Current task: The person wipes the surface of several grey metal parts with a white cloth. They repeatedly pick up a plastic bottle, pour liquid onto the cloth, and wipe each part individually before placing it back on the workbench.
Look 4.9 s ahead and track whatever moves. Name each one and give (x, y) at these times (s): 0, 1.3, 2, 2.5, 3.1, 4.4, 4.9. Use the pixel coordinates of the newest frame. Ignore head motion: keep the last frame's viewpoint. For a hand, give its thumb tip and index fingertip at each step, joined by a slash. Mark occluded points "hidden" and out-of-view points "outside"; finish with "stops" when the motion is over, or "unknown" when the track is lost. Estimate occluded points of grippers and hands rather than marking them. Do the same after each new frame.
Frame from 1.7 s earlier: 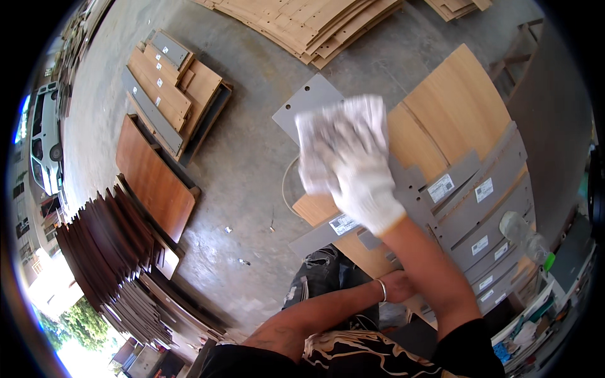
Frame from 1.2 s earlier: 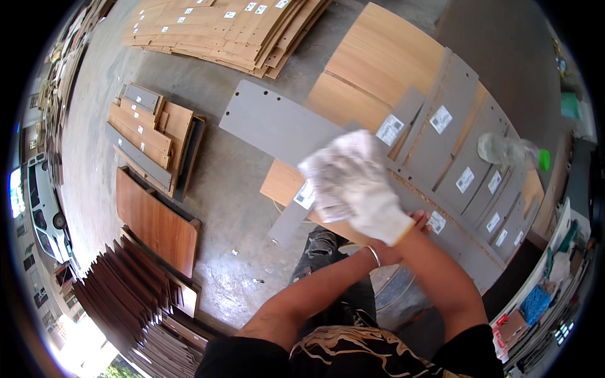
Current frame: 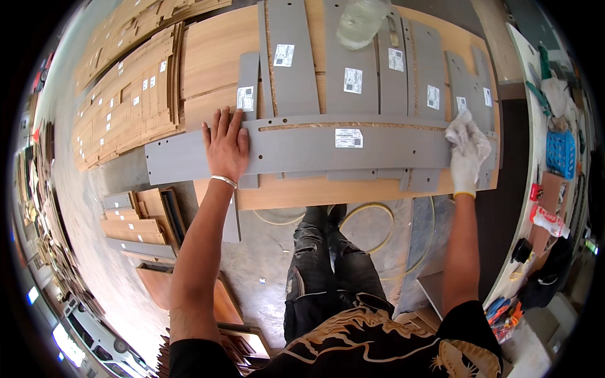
white cloth: (467, 135) (434, 170) (419, 166) (403, 168) (410, 163) (492, 147) (418, 165)
left hand: (241, 131)/(241, 110) (267, 141)/(268, 113) (268, 141)/(268, 113) (266, 141)/(266, 114) (263, 142)/(259, 112) (266, 142)/(263, 112) (267, 143)/(266, 114)
right hand: (453, 135)/(458, 122) (405, 184)/(419, 161) (392, 183)/(403, 158) (388, 185)/(394, 161) (392, 175)/(404, 156) (485, 149)/(491, 147) (394, 180)/(407, 156)

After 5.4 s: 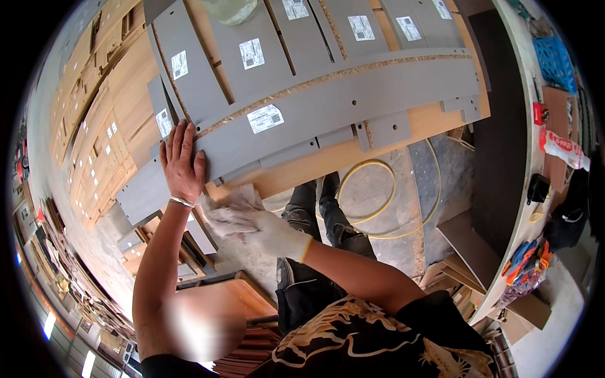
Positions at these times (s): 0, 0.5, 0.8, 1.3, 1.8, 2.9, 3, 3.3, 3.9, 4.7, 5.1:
white cloth: (232, 210) (399, 192) (394, 191) (393, 179) (395, 163) (357, 62) (348, 59) (336, 51) (298, 32) (200, 185) (212, 180)
clear plastic bottle with green cap: (230, 8) hidden hidden hidden hidden outside outside (219, 0) (196, 4) (166, 32) (166, 32)
left hand: (199, 150)/(190, 123) (350, 158)/(355, 120) (353, 161)/(356, 120) (274, 196)/(250, 162) (216, 209)/(186, 193) (252, 3)/outside (250, 0)/outside (215, 22)/(233, 1) (218, 23)/(209, 2) (172, 168)/(160, 149) (177, 165)/(166, 149)
right hand: (240, 237)/(229, 221) (423, 199)/(406, 183) (419, 195)/(400, 177) (423, 183)/(400, 159) (428, 160)/(405, 142) (394, 64)/(366, 52) (390, 60)/(362, 49) (366, 48)/(342, 38) (350, 21)/(315, 16) (209, 213)/(187, 196) (218, 210)/(200, 186)

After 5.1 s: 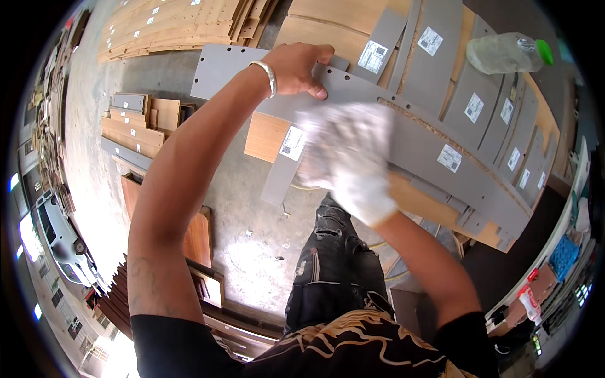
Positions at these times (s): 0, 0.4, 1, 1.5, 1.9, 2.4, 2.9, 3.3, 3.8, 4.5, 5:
white cloth: (344, 140) (320, 134) (352, 148) (326, 140) (438, 192) (337, 143) (391, 169) (223, 99) (199, 143) (446, 233) (512, 160)
left hand: (320, 91)/(322, 65) (317, 87)/(317, 61) (318, 89)/(316, 63) (313, 86)/(310, 59) (311, 85)/(309, 60) (302, 84)/(300, 59) (318, 91)/(318, 66) (328, 95)/(336, 72) (345, 88)/(346, 83) (347, 183)/(345, 142) (342, 169)/(334, 131)
right hand: (320, 169)/(323, 132) (298, 169)/(301, 125) (326, 178)/(336, 135) (304, 170)/(317, 127) (413, 210)/(422, 185) (327, 173)/(331, 135) (369, 194)/(375, 160) (217, 116)/(224, 91) (203, 150)/(192, 142) (464, 253)/(459, 228) (512, 175)/(527, 165)

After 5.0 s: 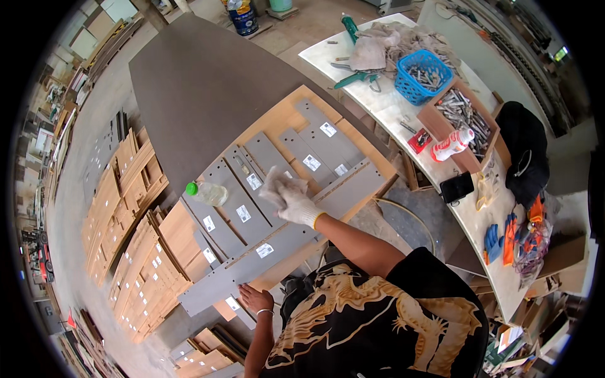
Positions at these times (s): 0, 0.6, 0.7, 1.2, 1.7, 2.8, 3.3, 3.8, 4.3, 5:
white cloth: (281, 186) (268, 201) stops
long grey grooved panel: (257, 260) (257, 260) (257, 260) (257, 260) (257, 260) (253, 262) (248, 264) (243, 268) stops
small metal scraper blade: hidden hidden hidden (277, 220) (184, 273) (176, 291) stops
left hand: (263, 290)/(242, 284) (270, 286)/(251, 275) (270, 293)/(251, 283) (263, 295)/(245, 285) (221, 280)/(208, 274) (218, 262)/(208, 257) (213, 268)/(206, 260) (208, 271)/(209, 270) stops
right hand: (278, 201)/(276, 183) (411, 111)/(418, 112) (401, 116)/(406, 113) (273, 216)/(274, 210) (183, 275)/(182, 270) (178, 294)/(177, 291) (173, 285)/(172, 285) (180, 290)/(181, 288) stops

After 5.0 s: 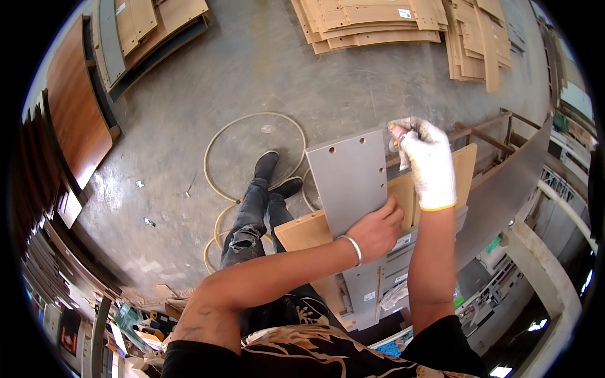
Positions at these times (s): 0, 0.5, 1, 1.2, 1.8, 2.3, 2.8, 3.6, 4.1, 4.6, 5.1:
long grey grooved panel: (363, 275) (363, 263) (361, 262) (360, 263) (363, 262) (363, 261) (364, 261) (363, 262) (361, 262) (362, 266) (361, 257)
small metal scraper blade: (404, 135) (394, 138) (399, 132) (396, 129) (396, 131) (394, 133) (390, 126) (388, 125) (390, 135) (389, 141) (405, 202)
left hand: (386, 232)/(385, 225) (345, 171)/(341, 151) (348, 173)/(350, 160) (347, 172)/(349, 158) (342, 169)/(341, 155) (338, 170)/(337, 153) (331, 171)/(327, 151) (328, 172)/(322, 148) (336, 171)/(333, 154) (338, 171)/(328, 150) (361, 138)/(344, 125)
right hand: (392, 127)/(390, 129) (385, 137)/(384, 139) (389, 135)/(385, 137) (384, 131)/(383, 136) (383, 133)/(383, 140) (381, 133)/(380, 135) (379, 128)/(379, 139) (375, 127)/(374, 135) (377, 138)/(376, 138) (377, 135)/(375, 137) (392, 188)/(392, 188)

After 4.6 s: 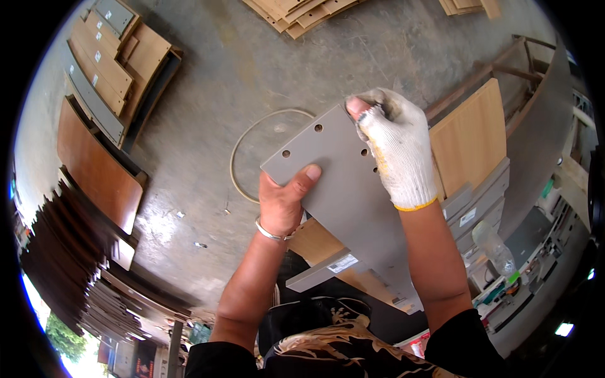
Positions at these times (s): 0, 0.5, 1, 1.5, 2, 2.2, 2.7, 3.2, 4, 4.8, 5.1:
white cloth: (450, 275) (450, 275) (450, 275) (450, 275) (450, 275) (450, 275) (450, 275) (451, 268) (344, 229) (329, 114) (327, 129)
long grey grooved panel: (392, 258) (384, 250) (400, 262) (397, 264) (368, 222) (386, 227) stops
small metal scraper blade: (372, 109) (420, 178) (442, 218) (424, 273) (407, 291) hidden hidden hidden hidden hidden hidden
left hand: (319, 166)/(311, 143) (334, 119)/(312, 110) (292, 73)/(296, 92) (296, 76)/(286, 91) (290, 113)/(284, 80) (333, 210)/(357, 193) (344, 265)/(373, 249) (360, 271)/(381, 255) (396, 253)/(409, 244) (406, 257)/(409, 249) (409, 253)/(416, 243)
right hand: (355, 107)/(355, 110) (398, 166)/(398, 165) (430, 212)/(429, 207) (422, 265)/(419, 262) (416, 288)/(412, 281) (431, 300)/(430, 295) (437, 281)/(442, 276) (450, 253)/(456, 240) (336, 239)/(329, 215) (309, 143)/(312, 94) (320, 155)/(326, 107)

